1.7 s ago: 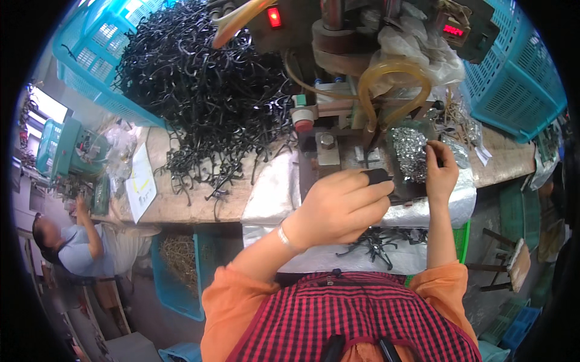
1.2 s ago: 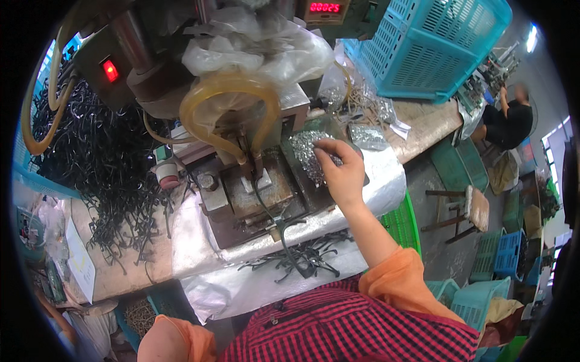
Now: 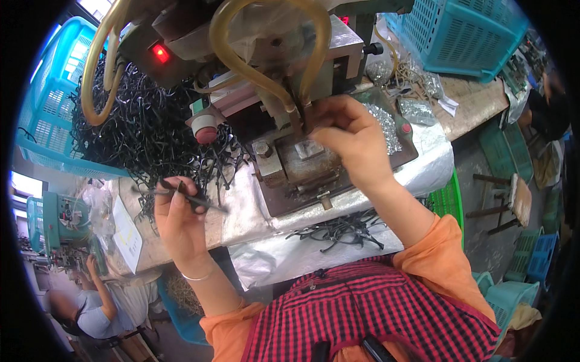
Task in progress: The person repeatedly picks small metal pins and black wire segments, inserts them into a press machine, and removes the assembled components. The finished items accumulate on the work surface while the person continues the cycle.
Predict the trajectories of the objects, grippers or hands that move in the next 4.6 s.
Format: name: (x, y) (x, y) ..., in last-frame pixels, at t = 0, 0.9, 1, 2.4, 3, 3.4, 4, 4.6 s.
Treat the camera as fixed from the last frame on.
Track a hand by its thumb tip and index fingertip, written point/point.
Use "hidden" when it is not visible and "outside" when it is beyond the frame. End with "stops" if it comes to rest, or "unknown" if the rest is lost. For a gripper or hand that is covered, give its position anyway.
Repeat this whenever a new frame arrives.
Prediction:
black plastic eyeglass frame: (179, 195) (175, 144) (174, 144) (336, 203) (327, 193) (327, 193) hidden hidden
black plastic eyeglass frame: hidden hidden hidden hidden hidden (199, 178) (190, 155) (324, 166)
left hand: (177, 193)/(175, 179) (204, 130)/(191, 115) (201, 128)/(193, 113) (325, 175)/(349, 178) (216, 184)/(224, 171) (192, 172)/(199, 174) (184, 154)/(171, 153) (336, 194)/(340, 189)
right hand: (318, 131)/(318, 106) (308, 141)/(311, 108) (309, 141)/(313, 104) (360, 138)/(355, 127) (363, 123)/(362, 116) (384, 147)/(384, 140) (310, 147)/(317, 106) (384, 124)/(386, 120)

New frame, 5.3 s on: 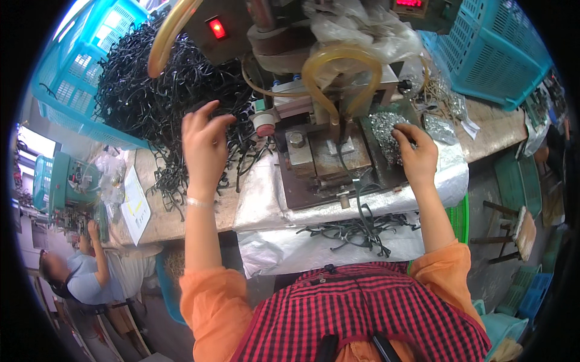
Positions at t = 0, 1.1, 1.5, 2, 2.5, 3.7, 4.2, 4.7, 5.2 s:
black plastic eyeglass frame: hidden hidden hidden (336, 180) (351, 167) (346, 190) hidden hidden hidden
black plastic eyeglass frame: hidden hidden hidden hidden hidden (236, 153) (270, 158) (351, 166) (358, 188)
left hand: (223, 128)/(230, 118) (225, 117)/(223, 112) (213, 113)/(210, 111) (346, 209)/(346, 208) (355, 194)/(363, 191) (224, 145)/(224, 147) (275, 163)/(253, 157) (357, 197)/(362, 189) (209, 185)/(211, 185)
right hand: (398, 133)/(398, 127) (348, 154)/(346, 106) (421, 173)/(424, 158) (403, 139)/(405, 136) (386, 142)/(384, 131) (348, 132)/(353, 109) (358, 155)/(364, 124) (404, 139)/(409, 132) (411, 138)/(410, 132)

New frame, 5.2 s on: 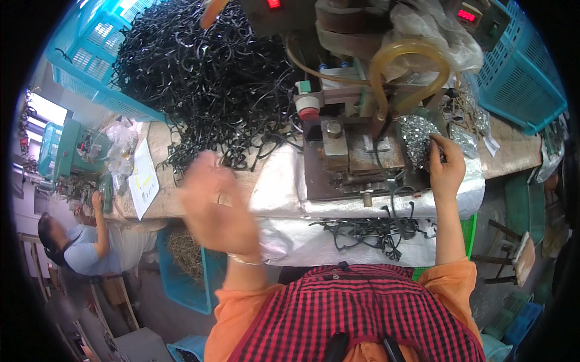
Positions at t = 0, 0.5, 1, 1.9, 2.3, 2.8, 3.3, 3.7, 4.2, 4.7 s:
black plastic eyeglass frame: hidden hidden (245, 146) (382, 164) (385, 189) (385, 189) (385, 189) hidden hidden hidden
black plastic eyeglass frame: hidden hidden hidden hidden hidden hidden (246, 138) (250, 113) (360, 169) (376, 167)
left hand: (228, 169)/(231, 170) (226, 136)/(222, 136) (247, 150)/(228, 136) (382, 193)/(390, 192) (303, 157)/(303, 150) (263, 99)/(259, 95) (236, 129)/(236, 125) (291, 111)/(272, 92) (376, 195)/(390, 193) (371, 197)/(382, 189)
right hand: (434, 143)/(434, 137) (435, 157)/(437, 152) (373, 134)/(382, 107) (428, 142)/(431, 138) (434, 142)/(435, 137) (433, 153)/(434, 148) (377, 133)/(390, 100) (374, 136)/(393, 94) (420, 147)/(425, 140) (432, 138)/(433, 132)

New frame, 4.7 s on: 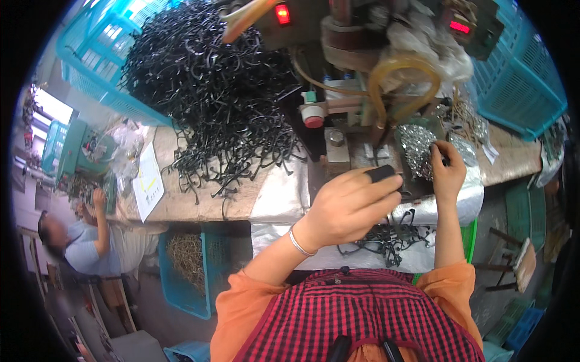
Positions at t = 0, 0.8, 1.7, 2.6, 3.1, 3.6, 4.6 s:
black plastic eyeglass frame: (381, 175) (379, 196) hidden hidden hidden hidden hidden
black plastic eyeglass frame: hidden (276, 141) (369, 172) (391, 195) (391, 195) (391, 195) hidden
black plastic eyeglass frame: hidden hidden hidden hidden hidden (245, 143) (389, 171)
left hand: (375, 201)/(386, 194) (266, 148)/(276, 139) (381, 215)/(368, 201) (281, 137)/(282, 134) (263, 134)/(262, 128) (245, 138)/(240, 127) (390, 203)/(400, 195)
right hand: (434, 149)/(436, 143) (430, 161)/(431, 154) (423, 161)/(427, 149) (437, 160)/(438, 154) (451, 178)/(452, 172) (383, 142)/(391, 116) (436, 151)/(437, 146)

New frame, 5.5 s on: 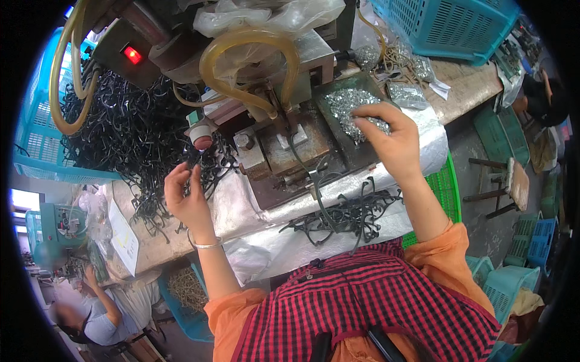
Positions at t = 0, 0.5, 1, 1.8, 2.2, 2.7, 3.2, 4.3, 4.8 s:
black plastic eyeglass frame: (192, 170) (182, 154) (305, 160) (317, 183) (317, 183) (317, 183) hidden hidden hidden
black plastic eyeglass frame: hidden hidden hidden hidden (211, 183) (178, 194) (162, 170) (170, 159) (177, 188)
left hand: (194, 169)/(191, 171) (158, 159)/(153, 134) (326, 187)/(325, 178) (189, 186)/(186, 180) (216, 188)/(211, 180) (167, 194)/(166, 190) (161, 172)/(145, 159) (185, 157)/(156, 152) (194, 183)/(168, 182)
right hand: (360, 122)/(359, 113) (292, 124)/(294, 90) (365, 118)/(367, 111) (367, 111)/(370, 106) (376, 117)/(374, 111) (367, 108)/(366, 101) (293, 129)/(298, 96) (289, 136)/(294, 90) (361, 103)/(357, 95)

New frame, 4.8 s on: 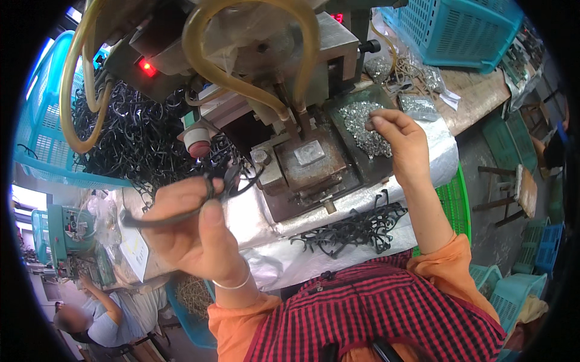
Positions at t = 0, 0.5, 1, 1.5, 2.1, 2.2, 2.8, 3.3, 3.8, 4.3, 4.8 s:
black plastic eyeglass frame: (195, 205) (190, 169) (312, 184) (331, 174) (329, 197) (329, 197) (329, 197) hidden hidden hidden hidden
black plastic eyeglass frame: hidden hidden hidden hidden hidden (228, 177) (206, 207) (179, 150) (319, 176) (326, 170) (327, 192)
left hand: (214, 201)/(187, 199) (202, 169)/(178, 158) (320, 216)/(325, 217) (339, 210)/(343, 201) (227, 185)/(225, 176) (220, 180)/(218, 171) (200, 213)/(180, 196) (189, 158)/(163, 153) (325, 207)/(329, 199) (325, 207)/(335, 199) (217, 177)/(208, 185)
right hand: (374, 119)/(370, 110) (308, 151)/(313, 107) (379, 133)/(381, 122) (387, 119)/(385, 112) (363, 127)/(361, 118) (365, 130)/(363, 123) (317, 144)/(319, 111) (306, 146)/(314, 106) (377, 133)/(379, 126) (374, 119)/(372, 114) (364, 129)/(364, 122)

